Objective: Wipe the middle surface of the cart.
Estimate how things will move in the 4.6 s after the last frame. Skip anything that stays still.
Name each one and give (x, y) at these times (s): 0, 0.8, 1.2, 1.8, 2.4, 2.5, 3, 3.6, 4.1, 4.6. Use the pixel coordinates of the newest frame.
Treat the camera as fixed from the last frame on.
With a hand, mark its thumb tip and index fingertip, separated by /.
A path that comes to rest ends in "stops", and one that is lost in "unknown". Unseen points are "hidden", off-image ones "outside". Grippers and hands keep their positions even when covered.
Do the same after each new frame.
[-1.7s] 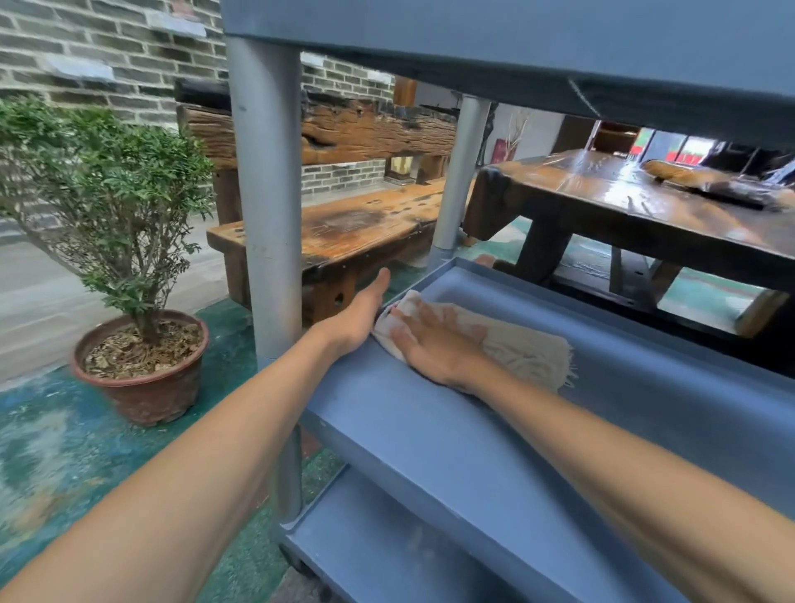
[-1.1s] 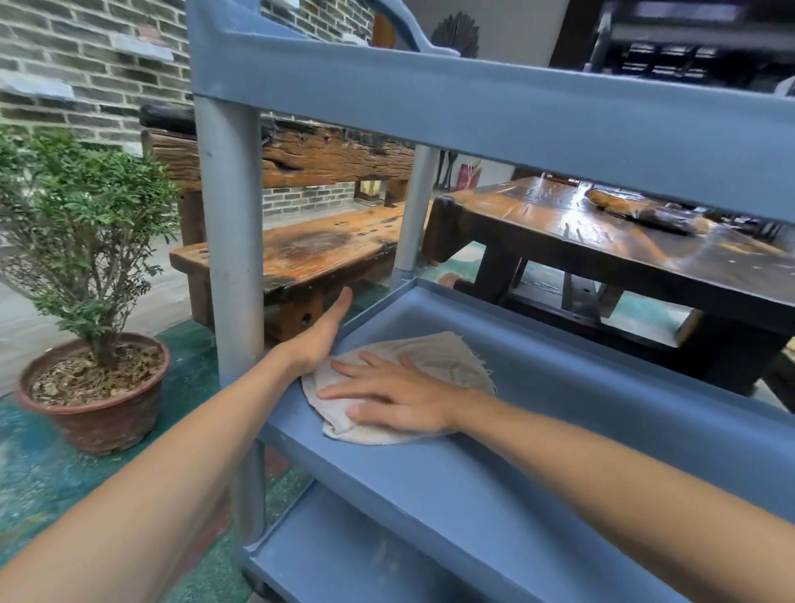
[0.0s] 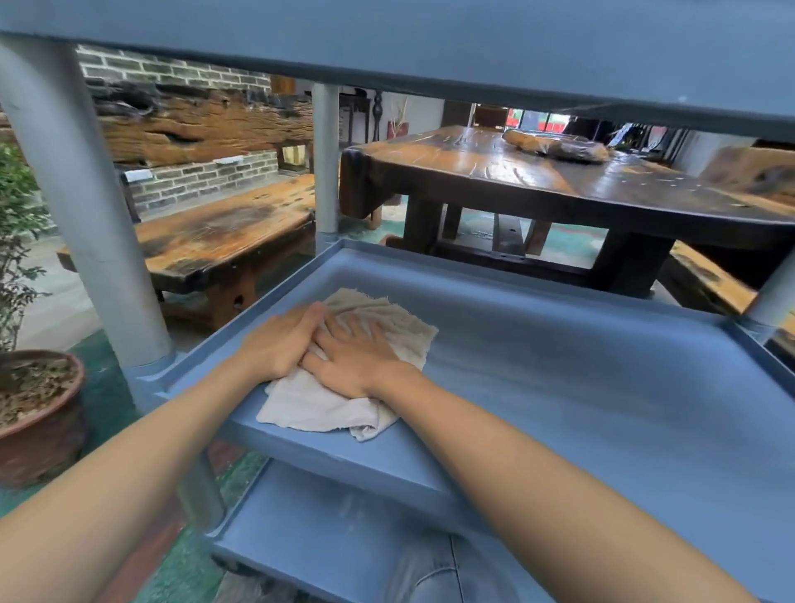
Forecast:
white cloth towel: (348, 363) (502, 384) (600, 397) (741, 440) (783, 457) (771, 456) (789, 486) outside outside (792, 509)
left hand: (318, 304)/(321, 314) (453, 329)/(428, 332) (531, 350)/(502, 351) (532, 356)/(500, 345) (489, 372)/(476, 355) (491, 383)/(478, 351) (485, 389)/(476, 352) (481, 388)/(471, 354) (483, 388)/(470, 354) (436, 353)/(424, 331)
right hand: (297, 348)/(308, 310) (464, 368)/(458, 336) (563, 376)/(555, 347) (698, 397)/(716, 386) (755, 427)/(727, 390) (751, 431)/(726, 393) outside outside/(774, 454) outside/(778, 455) (783, 482)/(759, 434)

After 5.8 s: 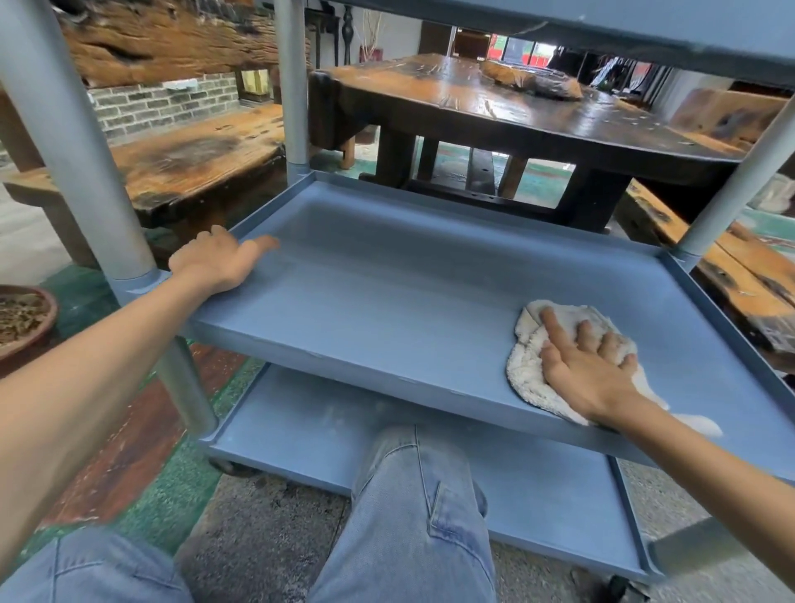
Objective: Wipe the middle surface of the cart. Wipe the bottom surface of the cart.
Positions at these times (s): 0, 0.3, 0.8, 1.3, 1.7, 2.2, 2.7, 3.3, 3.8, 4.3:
white cloth towel: (578, 361) (508, 345) (372, 308) (262, 281) (244, 277) (232, 322) (198, 352) (210, 458) (277, 407) (316, 392)
left hand: (279, 233)/(222, 239) (230, 190)/(234, 208) (198, 163)/(204, 195) (190, 160)/(208, 212) (194, 167)/(206, 213) (223, 185)/(236, 223) (145, 351)/(164, 321) (203, 431)/(211, 406) (268, 368)/(272, 365) (277, 375)/(287, 355)
right hand: (548, 342)/(549, 309) (475, 326)/(488, 290) (335, 293)/(360, 261) (201, 266)/(270, 235) (188, 266)/(237, 232) (184, 313)/(177, 306) (157, 353)/(100, 346) (221, 430)/(190, 409) (319, 376)/(326, 374) (351, 365)/(340, 368)

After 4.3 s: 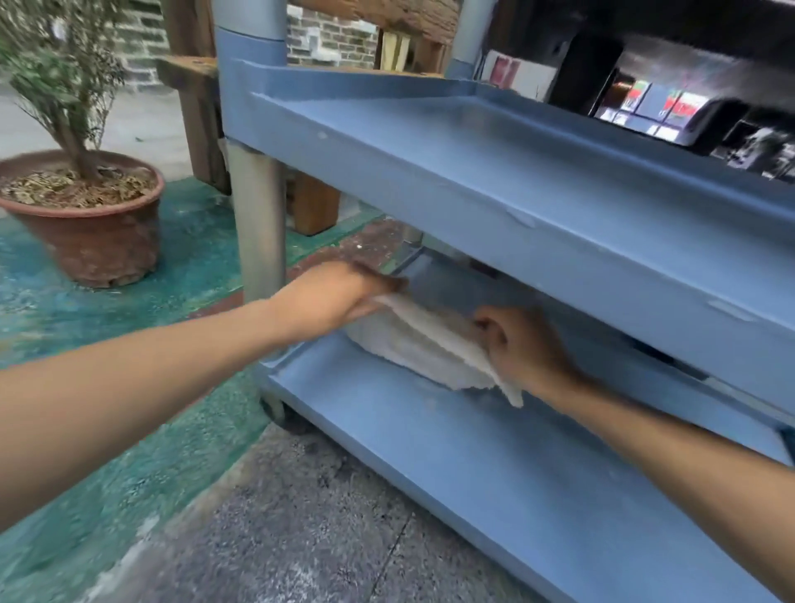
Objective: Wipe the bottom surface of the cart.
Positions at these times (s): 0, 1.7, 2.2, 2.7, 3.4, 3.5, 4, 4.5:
white cloth towel: (432, 344) (388, 353) (427, 308) (458, 309) (573, 364) (601, 379) (764, 473) hidden
right hand: (493, 319)/(469, 324) (369, 353)/(349, 334) (396, 294)/(388, 284) (434, 278)/(433, 270) (559, 333)/(558, 319) (587, 350)/(587, 333) (748, 439)/(748, 440) unknown

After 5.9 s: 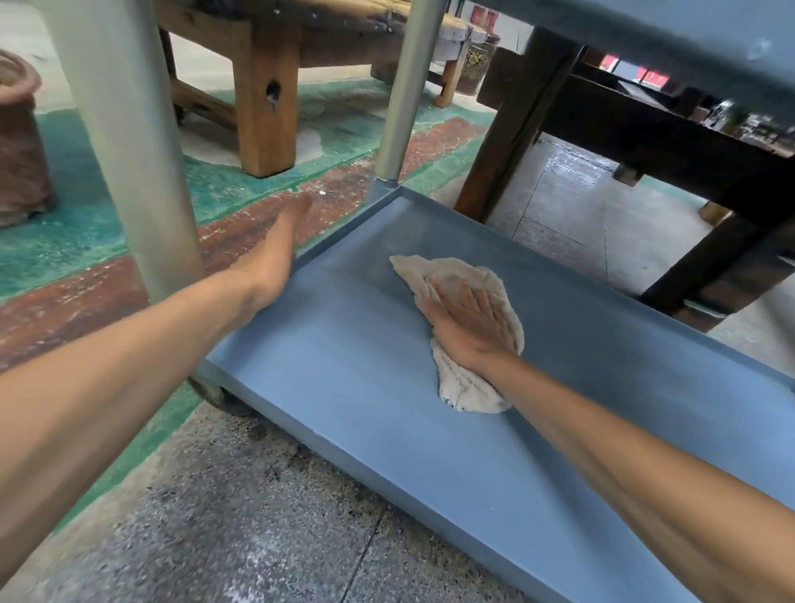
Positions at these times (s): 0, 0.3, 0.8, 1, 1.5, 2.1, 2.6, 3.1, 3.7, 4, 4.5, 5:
white cloth towel: (467, 326) (384, 311) (362, 315) (356, 319) (366, 368) (509, 466) (505, 461) (571, 505) outside outside outside outside
left hand: (302, 187)/(296, 209) (271, 178)/(272, 195) (302, 217)/(320, 253) (298, 217)/(304, 248) (324, 291)/(309, 272) (324, 301)/(298, 293) (454, 372)/(451, 341) (462, 417)/(478, 379) (481, 432)/(471, 388) (687, 547)/(673, 489) (717, 599)/(696, 518) (720, 600)/(697, 518)
right hand: (427, 295)/(442, 273) (346, 306)/(330, 274) (308, 292)/(334, 277) (291, 304)/(304, 273) (322, 390)/(278, 370) (532, 518)/(470, 497) (432, 437)/(479, 392) (512, 524)/(515, 441) (765, 562)/(760, 499) outside outside outside

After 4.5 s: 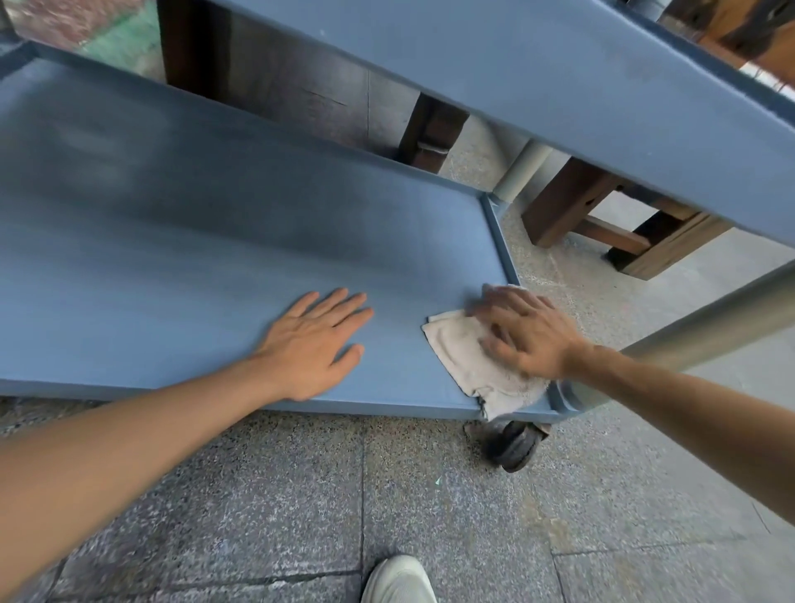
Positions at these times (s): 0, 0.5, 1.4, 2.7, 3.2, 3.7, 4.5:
white cloth towel: (491, 352) (488, 358) (428, 351) hidden (46, 270) (293, 241) (462, 346)
left hand: (361, 344)/(371, 302) (361, 344)/(372, 301) (353, 338)/(347, 297) (343, 341)/(349, 297) (319, 327)/(304, 336) (301, 362)/(330, 321) outside
right hand: (485, 329)/(472, 303) (477, 345)/(485, 314) (384, 383)/(364, 341) unknown

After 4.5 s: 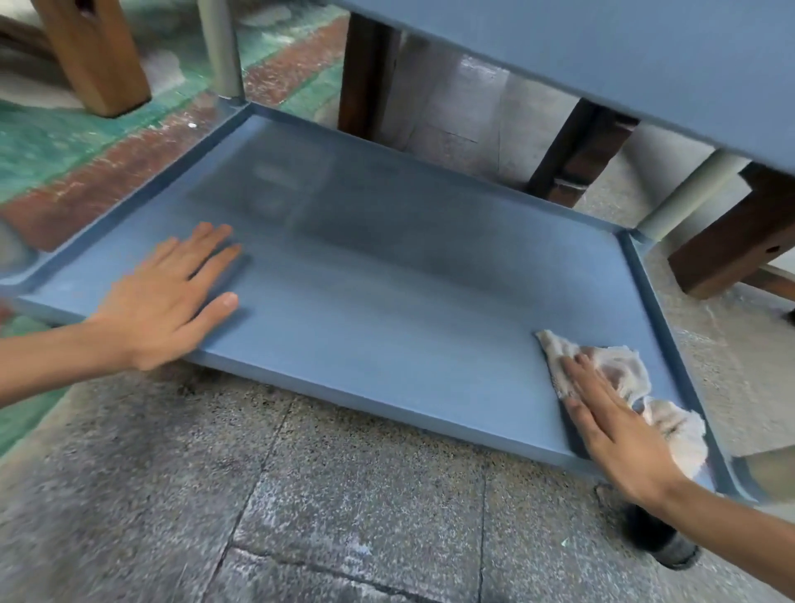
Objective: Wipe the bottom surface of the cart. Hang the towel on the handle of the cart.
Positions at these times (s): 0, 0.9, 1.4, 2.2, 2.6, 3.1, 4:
white cloth towel: (621, 398) (191, 278) (177, 314) hidden hidden hidden hidden
left hand: (235, 294)/(232, 249) (80, 157)/(96, 184) (127, 370)/(141, 276) unknown
right hand: (569, 395)/(566, 351) (115, 334)/(84, 277) (171, 296)/(131, 256) unknown

